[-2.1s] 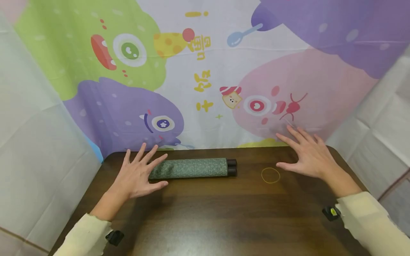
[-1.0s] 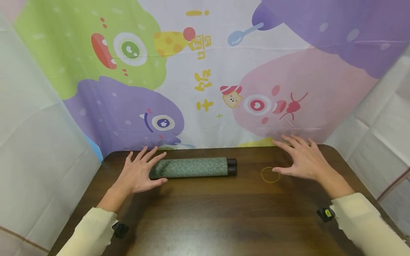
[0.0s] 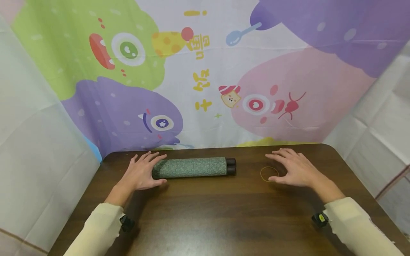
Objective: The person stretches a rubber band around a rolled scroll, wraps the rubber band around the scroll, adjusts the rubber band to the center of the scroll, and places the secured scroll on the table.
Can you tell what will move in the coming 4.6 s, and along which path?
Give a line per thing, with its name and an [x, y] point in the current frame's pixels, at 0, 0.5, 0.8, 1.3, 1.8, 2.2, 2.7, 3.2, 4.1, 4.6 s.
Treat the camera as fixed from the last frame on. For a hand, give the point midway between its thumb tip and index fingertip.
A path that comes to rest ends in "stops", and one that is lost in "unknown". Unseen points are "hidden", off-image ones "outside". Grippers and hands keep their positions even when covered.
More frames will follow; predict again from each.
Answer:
right hand: [262, 165] [262, 175] [261, 177] [263, 180] [265, 180] stops

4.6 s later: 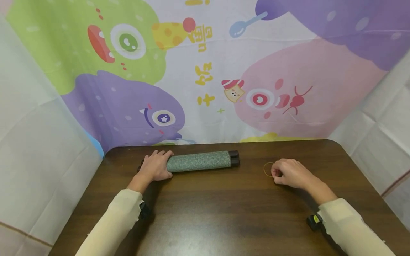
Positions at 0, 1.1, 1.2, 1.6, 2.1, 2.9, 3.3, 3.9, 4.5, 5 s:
right hand: [271, 175] [270, 173] [272, 173] [274, 172] [273, 170] [271, 169] [270, 165] [270, 163] [269, 160] [270, 159]

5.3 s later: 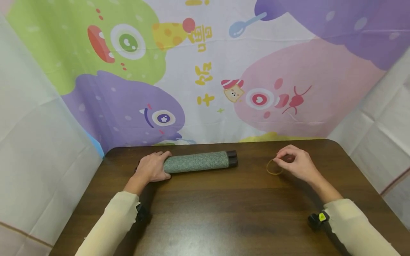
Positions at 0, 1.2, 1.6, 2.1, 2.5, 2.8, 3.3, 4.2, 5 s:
green rolled scroll with dark ends: [187, 163] [188, 159] [188, 156] stops
yellow rubber band: [275, 166] [275, 162] [277, 159] [279, 153] [279, 150] [282, 146] [283, 150] [279, 144] [278, 143]
left hand: [171, 163] [170, 159] [170, 157] stops
right hand: [270, 158] [271, 155] [272, 151] [274, 145] [276, 141] [277, 138] [277, 138] [270, 138] [268, 140]

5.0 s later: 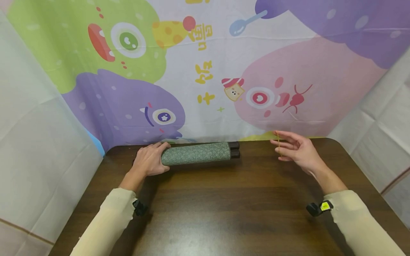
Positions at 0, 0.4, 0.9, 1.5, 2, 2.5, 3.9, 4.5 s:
yellow rubber band: [279, 144] [279, 142] [282, 142] [283, 141] [290, 148] [282, 152] [281, 150] [277, 149]
right hand: [269, 140] [269, 140] [271, 138] [274, 134] [272, 136] [264, 149] [265, 147] [261, 146]

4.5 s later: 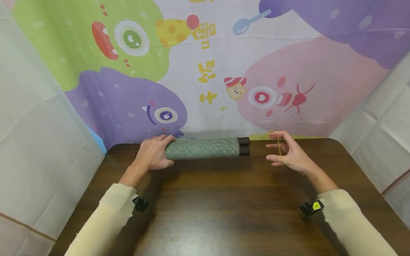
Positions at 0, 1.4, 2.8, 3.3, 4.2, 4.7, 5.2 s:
green rolled scroll with dark ends: [194, 149] [205, 149] [211, 149] stops
yellow rubber band: [279, 149] [272, 147] [262, 149] [259, 148] [257, 149] stops
left hand: [174, 149] [183, 149] [189, 149] stops
right hand: [263, 145] [256, 141] [246, 143] [244, 146] [243, 147] [245, 149] [246, 150]

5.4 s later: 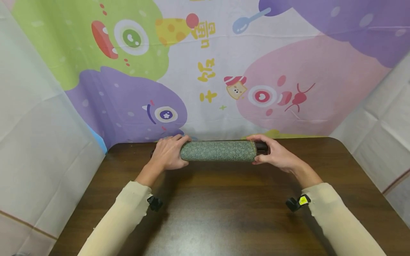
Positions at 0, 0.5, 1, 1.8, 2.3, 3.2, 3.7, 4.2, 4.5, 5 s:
yellow rubber band: [255, 150] [255, 149] [254, 149] [251, 149] [254, 150] [253, 152] [250, 150] [248, 147] stops
right hand: [247, 148] [249, 145] [248, 147] [246, 147] [247, 149] [251, 149] [256, 146] [260, 147] stops

